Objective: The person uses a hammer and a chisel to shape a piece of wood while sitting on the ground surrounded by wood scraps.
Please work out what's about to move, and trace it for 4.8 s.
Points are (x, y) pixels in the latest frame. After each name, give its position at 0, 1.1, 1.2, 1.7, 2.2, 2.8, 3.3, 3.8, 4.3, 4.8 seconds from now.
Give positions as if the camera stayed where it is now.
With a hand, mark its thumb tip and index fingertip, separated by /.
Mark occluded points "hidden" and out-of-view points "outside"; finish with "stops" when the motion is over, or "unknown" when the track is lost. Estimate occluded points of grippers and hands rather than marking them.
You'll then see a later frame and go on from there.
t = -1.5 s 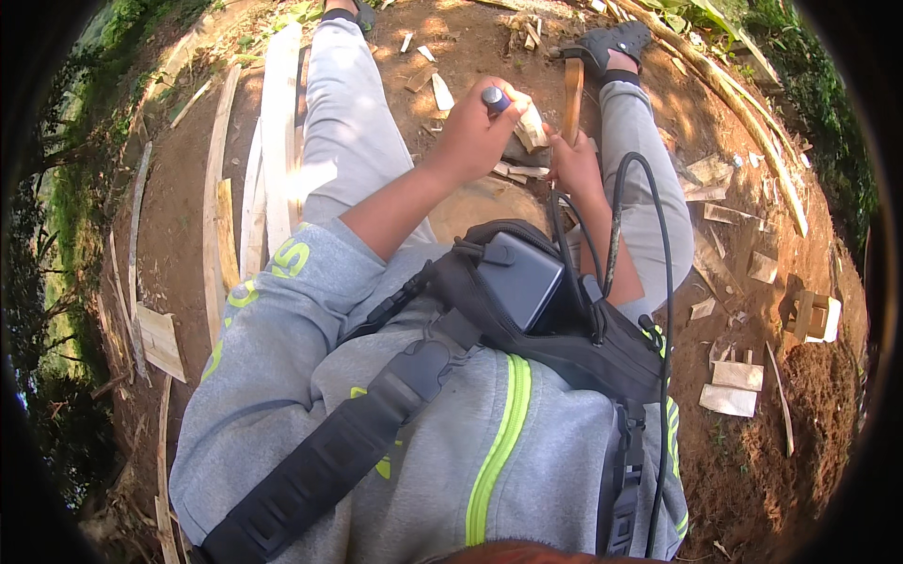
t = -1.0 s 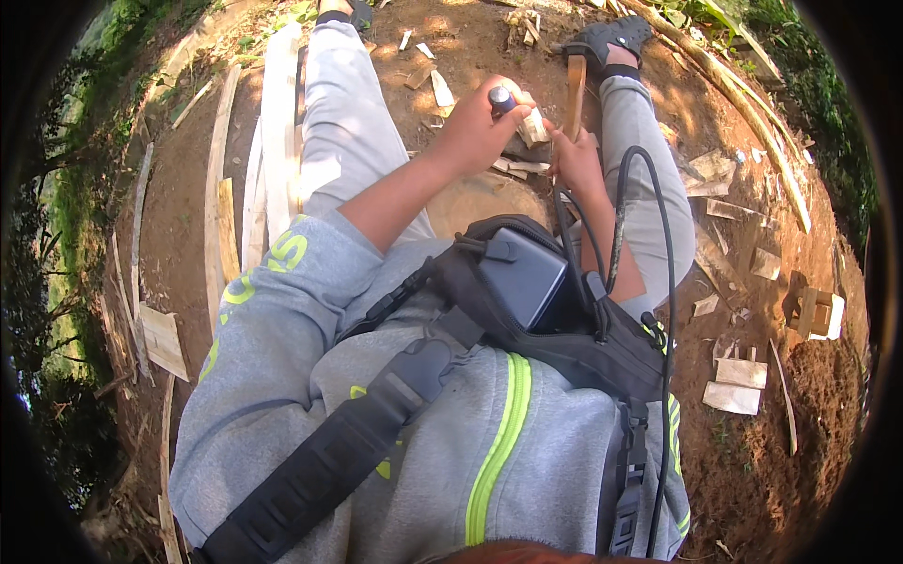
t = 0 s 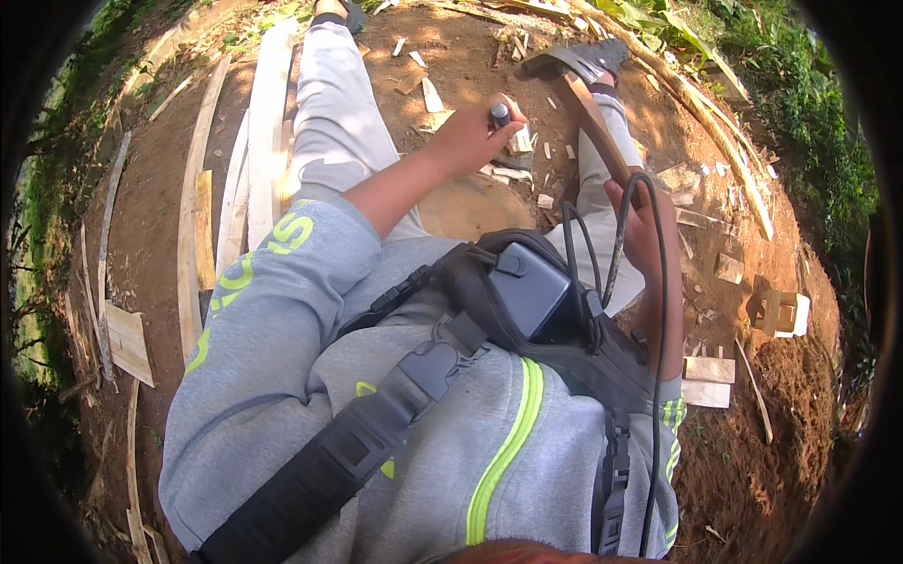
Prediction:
claw hammer with wooden handle: (590, 118) (591, 139) (583, 136) (558, 123) (555, 131) (596, 128) (546, 95) (527, 95) (547, 89) (584, 137)
chisel with blue handle: (498, 118) (476, 116) (479, 117) (487, 117) (493, 122) (514, 116) (514, 109) (506, 104) (481, 125) (496, 120)
left hand: (522, 127)/(512, 122) (503, 118)/(493, 118) (504, 120)/(495, 120) (510, 125)/(504, 122) (515, 133)/(512, 127) (533, 130)/(527, 124) (533, 123)/(527, 118) (526, 118)/(515, 113) (505, 136)/(499, 127) (516, 133)/(508, 128)
right hand: (611, 185)/(613, 181) (616, 216)/(622, 202) (612, 213)/(619, 196) (605, 197)/(612, 186) (599, 196)/(610, 187) (621, 200)/(631, 205) (532, 141)/(547, 138) (511, 148)/(524, 136) (555, 133)/(564, 145) (605, 196)/(611, 190)

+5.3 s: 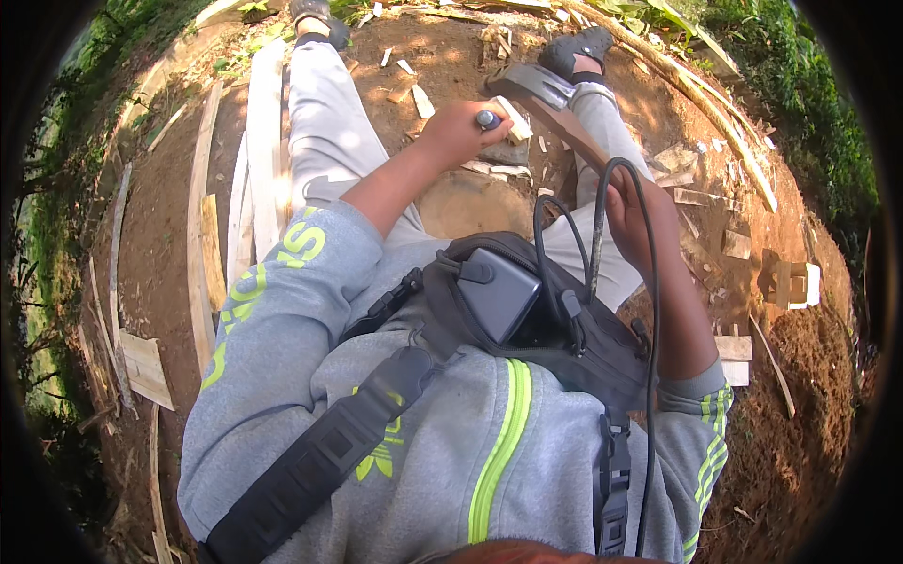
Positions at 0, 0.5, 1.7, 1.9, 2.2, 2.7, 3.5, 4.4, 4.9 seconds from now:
claw hammer with wooden handle: (571, 131) (591, 127) (577, 142) (563, 151) (621, 115) (501, 91) (571, 64) (581, 93) (578, 89)
chisel with blue handle: (487, 121) (502, 100) (512, 113) (505, 115) (485, 89) (438, 102) (470, 78) stops
small pale wood block: (515, 123) (523, 128) hidden hidden (505, 130) (486, 123) (515, 91) (538, 102) (516, 120)
left hand: (511, 129)/(501, 125) (521, 115)/(504, 111) (526, 127)/(519, 116) (532, 126)/(520, 115) (513, 102)/(491, 109) (467, 114)/(444, 116) (504, 95)/(486, 106) (520, 98)/(486, 81) (506, 97)/(474, 101)
right hand: (599, 182)/(612, 179) (607, 178)/(629, 185) (601, 205)/(608, 197) (601, 203)/(606, 198) (598, 166)/(599, 171) (499, 140)/(515, 136) (534, 117)/(549, 108) (574, 119)/(552, 126) (544, 120)/(546, 128)

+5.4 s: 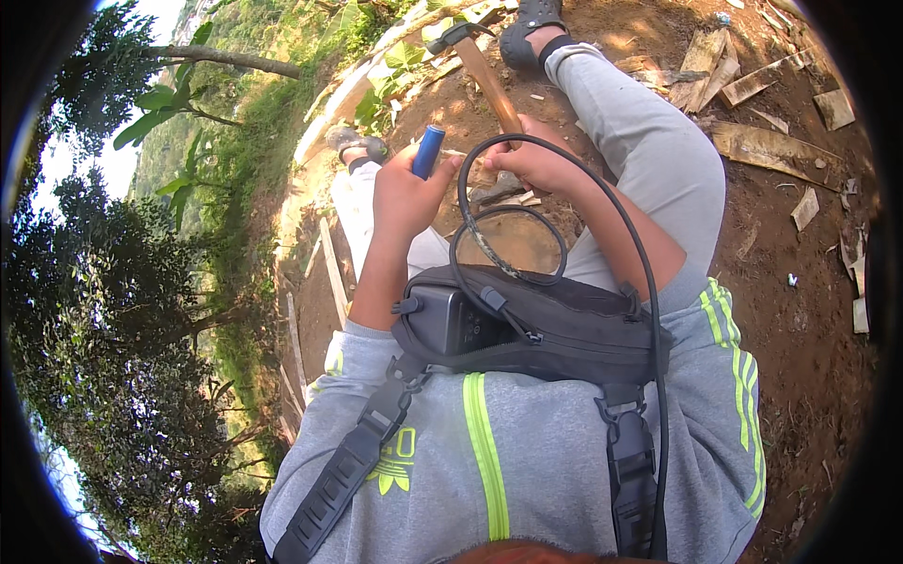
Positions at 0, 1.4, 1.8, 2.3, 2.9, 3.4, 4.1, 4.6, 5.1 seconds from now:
claw hammer with wooden handle: (488, 82) (478, 89) (479, 82) (490, 88) (494, 106) (493, 103) (487, 112) stops
chisel with blue handle: (425, 159) (410, 158) (430, 171) (434, 161) (476, 142) (475, 146) (417, 146) (419, 119) (441, 111)
small pale wood block: (466, 162) (451, 157) (468, 162) (476, 154) (500, 146) stops
left hand: (461, 162)/(441, 163) (465, 169)/(432, 135) (485, 181)/(462, 146) (468, 171)/(460, 140) (505, 164)/(493, 138) (502, 162)/(492, 144) (421, 113)/(429, 125) (402, 84)/(417, 106) (429, 89)/(441, 90)
right hand: (487, 161)/(504, 149) (480, 173)/(491, 154) (488, 173)/(497, 148) (497, 173)/(511, 141) (501, 169)/(516, 146) (499, 164)/(514, 143) (516, 172)/(524, 145) stops

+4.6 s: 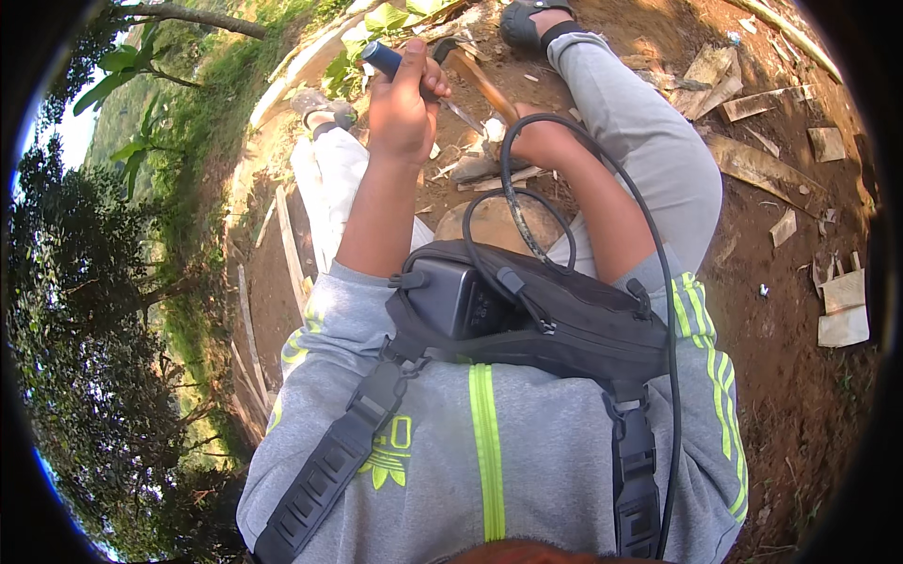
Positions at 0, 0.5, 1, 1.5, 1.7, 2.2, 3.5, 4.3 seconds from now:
claw hammer with wooden handle: (485, 85) (484, 87) (486, 91) (489, 96) (492, 99) (497, 103) (602, 30) outside
chisel with blue handle: (420, 87) (444, 82) (450, 83) (453, 81) (455, 78) (453, 67) (486, 74) (498, 74)
left hand: (408, 45)/(421, 72) (436, 55)/(447, 58) (445, 54)/(455, 61) (457, 59)/(465, 66) (471, 70)/(475, 74) (494, 52)/(480, 79) (523, 60)/(508, 96) (533, 64)/(520, 91)
right hand: (504, 154)/(516, 128) (502, 152)/(514, 132) (502, 153)/(514, 131) (502, 154)/(515, 131) (501, 152)/(515, 131) (502, 153)/(514, 132) (650, 136)/(660, 132) (709, 126)/(709, 133)

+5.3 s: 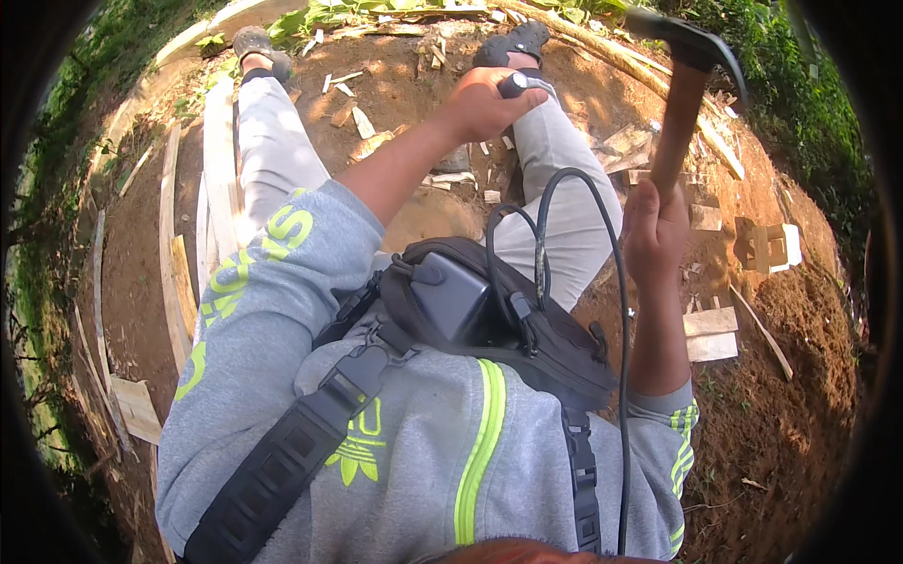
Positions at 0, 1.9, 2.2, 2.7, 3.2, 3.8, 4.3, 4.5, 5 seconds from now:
claw hammer with wooden handle: (679, 120) (601, 110) (570, 114) (652, 95) (674, 121) (571, 121) (544, 105) (493, 88) (474, 98)
chisel with blue handle: (509, 87) (489, 83) (493, 89) (492, 90) (494, 97) (484, 99) (467, 81) (453, 82) (435, 81)
left hand: (545, 98)/(516, 113) (530, 83)/(499, 104) (532, 94)/(499, 110) (529, 98)/(496, 113) (531, 102)/(504, 111) (520, 99)/(489, 117) (498, 77)/(481, 96) (488, 78)/(469, 99) (470, 75)/(453, 97)
right hand: (630, 180)/(630, 193) (619, 188)/(624, 191) (613, 177)/(619, 184) (640, 177)/(634, 191) (618, 189)/(614, 196) (591, 192)/(601, 207) (511, 160)/(527, 157) (467, 142)/(485, 131) (454, 152)/(469, 139)

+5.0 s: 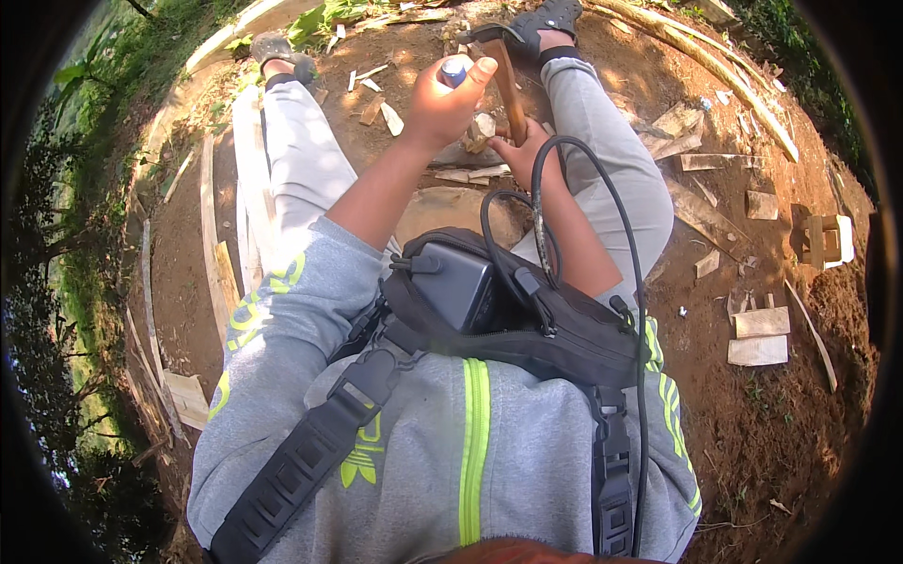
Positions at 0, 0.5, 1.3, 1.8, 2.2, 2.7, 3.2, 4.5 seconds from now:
claw hammer with wooden handle: (508, 85) (488, 83) (485, 88) (490, 97) (489, 96) (617, 68) (644, 88) (606, 89)
chisel with blue handle: (454, 75) (453, 79) (474, 73) (478, 69) (475, 66) (483, 68) (494, 73) (465, 74)
small pale wood block: (481, 131) (479, 126) (480, 120) (481, 121) (481, 120) hidden hidden (489, 53)
left hand: (492, 65)/(477, 90) (481, 47)/(470, 86) (508, 48)/(486, 83) (520, 58)/(498, 86) (517, 58)/(497, 85) (531, 63)/(498, 87) (537, 67)/(510, 93) (500, 82)/(493, 58)
right hand: (491, 144)/(508, 129) (487, 142)/(499, 121) (482, 138)/(498, 123) (483, 139)/(498, 118) (484, 139)/(499, 119) (605, 121)/(605, 132) (667, 175)/(681, 188) (600, 126)/(591, 147)

